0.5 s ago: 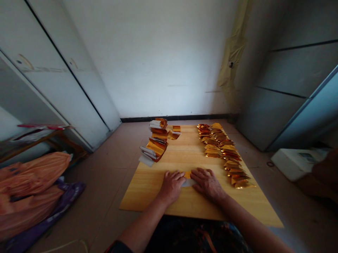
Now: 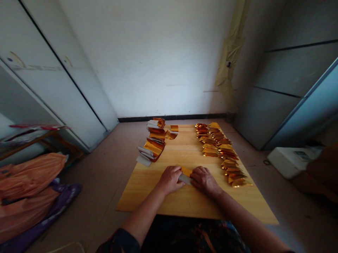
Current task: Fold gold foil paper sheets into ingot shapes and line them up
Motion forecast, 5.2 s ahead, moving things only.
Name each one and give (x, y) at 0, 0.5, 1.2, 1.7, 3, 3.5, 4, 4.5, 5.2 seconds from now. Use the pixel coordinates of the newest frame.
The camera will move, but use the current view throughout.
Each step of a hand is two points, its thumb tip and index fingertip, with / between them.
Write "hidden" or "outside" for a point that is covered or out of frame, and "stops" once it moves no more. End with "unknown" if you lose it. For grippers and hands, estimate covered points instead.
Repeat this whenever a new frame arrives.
gold foil paper sheet: (185, 176) (186, 175) (187, 173) (186, 172) (186, 172) (187, 173) (184, 169) stops
left hand: (183, 182)/(183, 176) (184, 184)/(184, 178) (182, 179)/(184, 179) (182, 178)/(184, 178) (184, 180)/(185, 179) (184, 180)/(185, 179) (178, 174)/(182, 175) (181, 183)/(185, 179) (183, 178)/(182, 178)

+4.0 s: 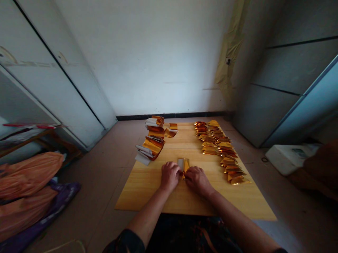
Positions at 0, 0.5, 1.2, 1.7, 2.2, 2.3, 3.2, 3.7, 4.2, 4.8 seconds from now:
left hand: (177, 172)/(181, 173) (180, 181)/(184, 177) (182, 176)/(181, 176) (183, 177)/(181, 176) (180, 175)/(179, 177) (179, 175)/(179, 177) (180, 175)/(179, 176) (179, 173)/(178, 176) (179, 173)/(179, 176) (177, 178)/(180, 178)
right hand: (187, 178)/(185, 179) (187, 179)/(183, 177) (185, 177)/(184, 176) (187, 171)/(184, 172) (187, 175)/(184, 172) (187, 175)/(184, 172) (187, 173)/(184, 172) (187, 173)/(184, 172) (186, 175)/(183, 174) (184, 170)/(185, 172)

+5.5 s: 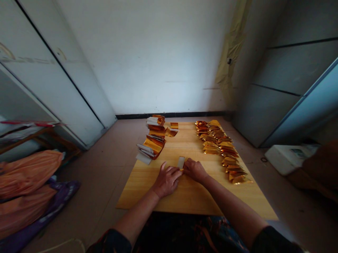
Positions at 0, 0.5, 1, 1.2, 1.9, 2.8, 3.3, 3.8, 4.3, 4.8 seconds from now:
left hand: (178, 179)/(183, 175) (181, 181)/(183, 177) (180, 173)/(180, 174) (175, 168)/(176, 169) (180, 172)/(178, 171) (180, 170)/(179, 171) (181, 172)/(180, 172) (180, 177)/(183, 173) (181, 177)/(184, 172) (185, 180)/(184, 170)

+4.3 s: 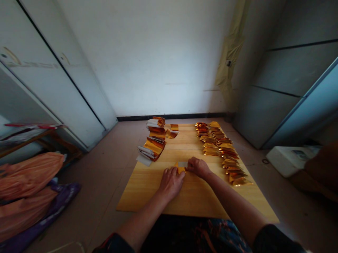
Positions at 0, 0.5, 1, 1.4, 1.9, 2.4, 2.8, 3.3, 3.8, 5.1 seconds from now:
left hand: (181, 179)/(184, 173) (185, 182)/(185, 172) (184, 179)/(184, 173) (177, 170)/(178, 168) (176, 171)/(178, 171) (177, 172)/(178, 171) (177, 172)/(178, 172) (179, 173)/(178, 171) (179, 176)/(178, 172) (178, 177)/(179, 173)
right hand: (188, 168)/(190, 167) (192, 167)/(189, 166) (192, 165)/(189, 164) (185, 176)/(185, 178) (185, 175)/(183, 174) (184, 172)/(180, 175) (184, 174)/(182, 174) (181, 173)/(180, 175) (182, 174)/(180, 173) (184, 169)/(183, 169)

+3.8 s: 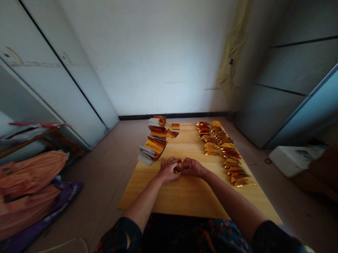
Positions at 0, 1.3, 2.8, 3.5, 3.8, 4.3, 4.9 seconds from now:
gold foil paper sheet: (179, 167) (180, 168) (183, 166) (186, 165) (187, 164) stops
left hand: (180, 176)/(179, 171) (179, 176)/(180, 172) (176, 172)/(181, 166) (182, 167)/(182, 166) (182, 165)/(182, 164) (179, 161)/(182, 158) (181, 160)/(182, 159)
right hand: (183, 173)/(181, 173) (185, 169)/(184, 169) (187, 173)/(188, 176) (191, 170)/(191, 169) (191, 168)/(191, 170) (194, 163)/(192, 163) (194, 162)/(194, 163)

